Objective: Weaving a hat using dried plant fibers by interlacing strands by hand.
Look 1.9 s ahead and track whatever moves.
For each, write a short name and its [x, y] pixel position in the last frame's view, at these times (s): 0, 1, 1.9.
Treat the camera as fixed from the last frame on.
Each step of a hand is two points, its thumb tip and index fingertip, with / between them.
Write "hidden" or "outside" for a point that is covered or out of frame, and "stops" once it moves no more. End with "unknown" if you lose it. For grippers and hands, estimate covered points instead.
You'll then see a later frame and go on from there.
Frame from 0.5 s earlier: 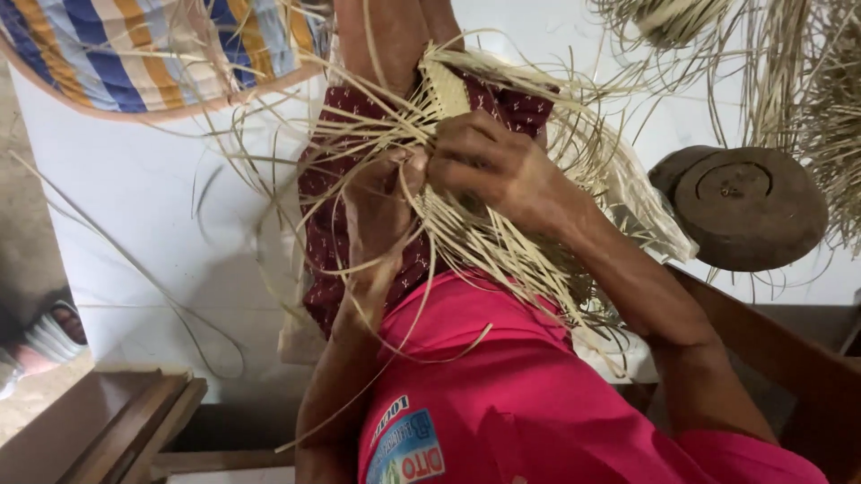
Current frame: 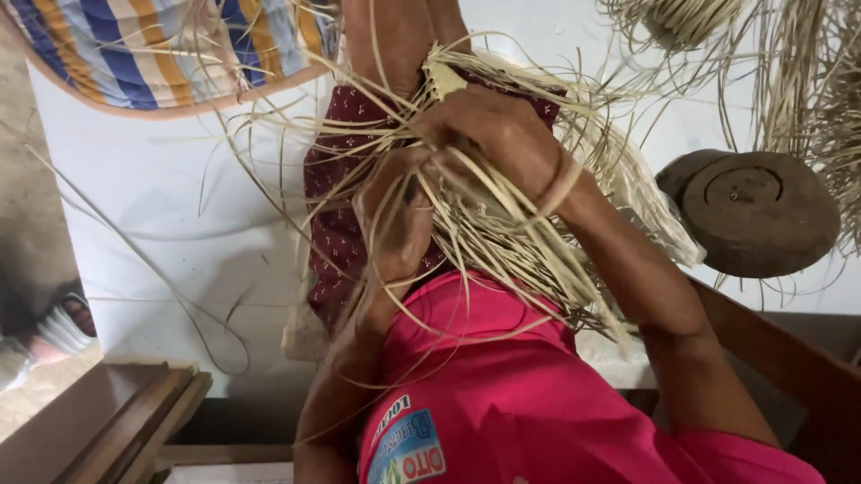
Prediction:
left hand: [429, 183]/[424, 155] [420, 157]/[423, 156] [434, 150]/[427, 157]
right hand: [429, 148]/[424, 137] [452, 160]/[437, 156] [431, 125]/[433, 131]

